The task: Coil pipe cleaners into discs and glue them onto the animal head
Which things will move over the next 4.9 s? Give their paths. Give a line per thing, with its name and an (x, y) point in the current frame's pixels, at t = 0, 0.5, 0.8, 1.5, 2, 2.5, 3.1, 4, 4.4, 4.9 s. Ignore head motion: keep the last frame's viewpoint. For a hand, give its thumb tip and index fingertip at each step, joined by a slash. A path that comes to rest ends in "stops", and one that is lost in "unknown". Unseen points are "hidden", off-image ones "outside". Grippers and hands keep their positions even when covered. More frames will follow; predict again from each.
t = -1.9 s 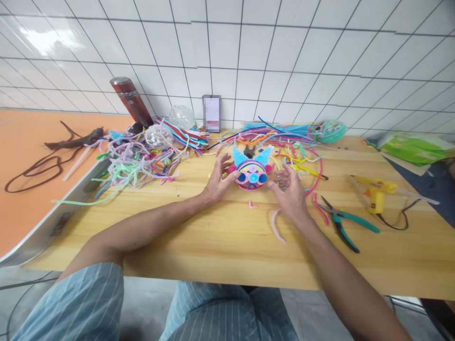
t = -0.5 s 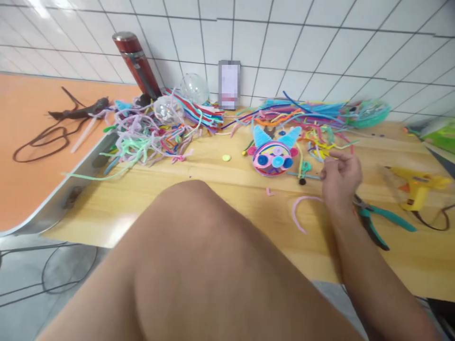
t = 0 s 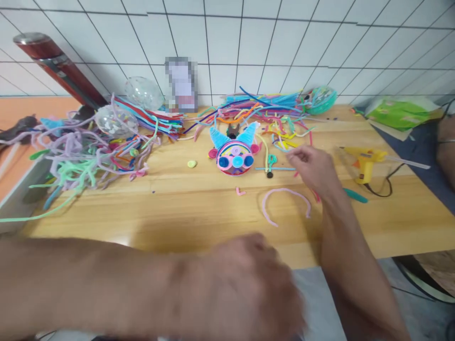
small black coiled disc: (269, 174) (271, 171) (245, 180) (240, 184) (240, 174) (239, 174) (241, 185) (245, 204) hidden hidden
tangle of light blue, green and yellow pipe cleaners: (272, 164) (269, 165) (237, 180) (240, 191) (244, 192) (245, 193) (237, 187) (279, 177) stops
short pinkish-red pipe cleaner: (316, 196) (316, 196) (316, 196) (316, 196) (316, 196) (316, 196) (316, 196) (316, 196) (316, 196) (314, 185)
left hand: (262, 251)/(254, 246) (222, 187)/(217, 195) (224, 182)/(220, 187) (233, 185)/(235, 193) (233, 198)/(240, 196) (233, 199)/(240, 196) (230, 194)/(226, 198) (237, 215)/(236, 212) (234, 220)/(236, 223) (234, 222)/(237, 228)
right hand: (288, 158)/(286, 159) (268, 176)/(270, 178) (248, 182)/(244, 186) (243, 183)/(241, 187) (240, 177)/(243, 181) (241, 177)/(243, 181) (234, 199)/(233, 199) (252, 198)/(251, 203) (307, 162)/(311, 165) (318, 169)/(319, 176)

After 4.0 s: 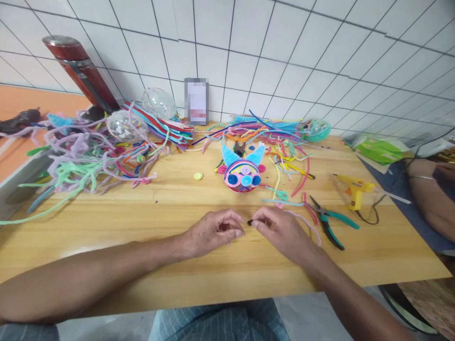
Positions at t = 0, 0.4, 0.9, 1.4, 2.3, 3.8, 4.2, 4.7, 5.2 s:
short pinkish-red pipe cleaner: (310, 209) (310, 209) (314, 209) (294, 155) (321, 144) (304, 184) (342, 189) hidden hidden
left hand: (244, 234)/(240, 231) (239, 239)/(239, 242) (239, 241)/(240, 247) (240, 239)/(241, 245) (239, 239)/(238, 243) (306, 200)/(299, 202) (318, 209)/(310, 216) (324, 205)/(311, 215) (327, 228)/(319, 235)
right hand: (257, 218)/(256, 222) (307, 186)/(310, 189) (316, 193)/(317, 200) (291, 154)/(295, 157) (318, 157)/(322, 163) (301, 190)/(300, 198) (354, 167)/(349, 172) unknown

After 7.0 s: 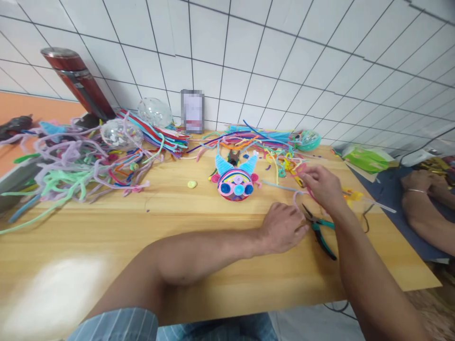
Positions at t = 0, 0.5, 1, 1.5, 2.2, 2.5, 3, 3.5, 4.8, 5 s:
short pinkish-red pipe cleaner: (307, 188) (288, 212) (262, 247) (252, 230) (289, 173) hidden hidden hidden hidden hidden
long pale yellow pipe cleaner: hidden hidden hidden hidden hidden hidden hidden (304, 136) (321, 165) (339, 169)
left hand: (306, 227)/(301, 225) (298, 214)/(299, 228) (256, 254)/(248, 261) (236, 230)/(228, 241) (240, 243)/(226, 252) (240, 243)/(225, 251) (240, 244)/(225, 251) (240, 245)/(226, 252) (305, 190)/(294, 178) (305, 192)/(292, 176)
right hand: (298, 174)/(298, 174) (303, 215)/(300, 213) (262, 252)/(257, 251) (266, 231)/(267, 242) (288, 178)/(289, 179) (282, 157)/(281, 157) (274, 158)/(274, 160) (316, 133)/(321, 135) (324, 160)/(325, 164) (353, 159)/(354, 163)

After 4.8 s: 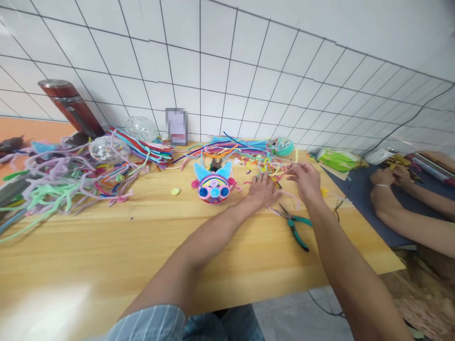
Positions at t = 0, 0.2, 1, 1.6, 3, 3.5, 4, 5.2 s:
long pale yellow pipe cleaner: (290, 167) (304, 169) (334, 210) (269, 233) (209, 227) (210, 228) (210, 229) (230, 252)
left hand: (282, 191)/(273, 181) (283, 193)/(272, 179) (271, 214)/(274, 237) (229, 261)/(217, 263) (206, 230)/(203, 234) (207, 225)/(206, 231) (206, 232)/(206, 238) (204, 235)/(203, 239)
right hand: (291, 163)/(293, 166) (312, 160)/(314, 164) (343, 204)/(342, 204) (281, 228)/(275, 215) (213, 228)/(215, 232) (212, 227)/(217, 232) (213, 229)/(216, 233) (210, 235)/(214, 242)

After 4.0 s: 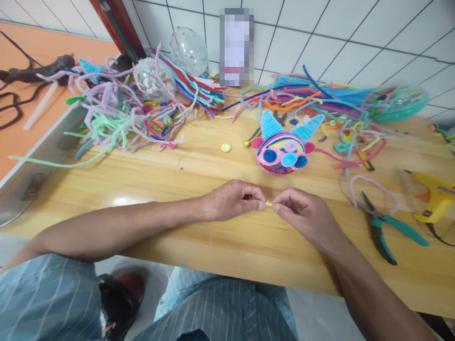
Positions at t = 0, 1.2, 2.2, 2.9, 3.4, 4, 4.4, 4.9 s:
long pale yellow pipe cleaner: (269, 204) (297, 241) (289, 229) (282, 232) (295, 237) (280, 227) (283, 233) (272, 230)
left hand: (266, 207)/(261, 212) (261, 209)/(258, 212) (266, 204)/(264, 200) (267, 200)/(262, 205) (265, 206)/(261, 209) (269, 201)/(263, 201) (261, 204)/(259, 207) (269, 199)/(260, 201)
right hand: (274, 205)/(275, 210) (269, 211)/(271, 219) (266, 205)/(272, 214) (263, 205)/(267, 219) (268, 208)/(272, 217) (266, 207)/(271, 219) (266, 210)/(272, 221) (261, 206)/(270, 219)

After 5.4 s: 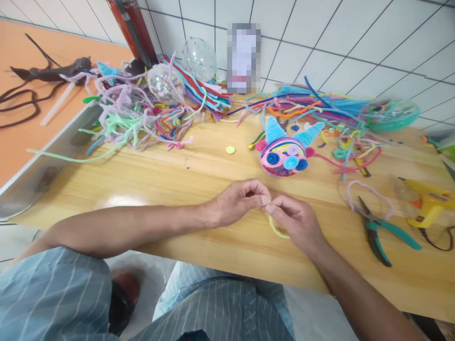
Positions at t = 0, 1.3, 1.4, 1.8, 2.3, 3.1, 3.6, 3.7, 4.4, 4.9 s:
long pale yellow pipe cleaner: (273, 226) (269, 227) (271, 227) (264, 224) (269, 237) (270, 218) (267, 222) (261, 219) (264, 225) (254, 217)
left hand: (270, 201)/(265, 204) (275, 201)/(267, 200) (270, 201)/(264, 200) (279, 192)/(263, 201) (261, 213)/(256, 211) (273, 190)/(259, 199) (267, 199)/(260, 202) (267, 191)/(259, 198) (264, 200)/(257, 204) (264, 185)/(255, 198)
right hand: (265, 206)/(273, 218) (266, 206)/(280, 217) (265, 206)/(279, 218) (263, 202)/(268, 217) (259, 218)/(271, 228) (264, 197)/(270, 212) (260, 202)/(274, 216) (261, 197)/(271, 212) (256, 203)/(269, 218) (255, 197)/(261, 214)

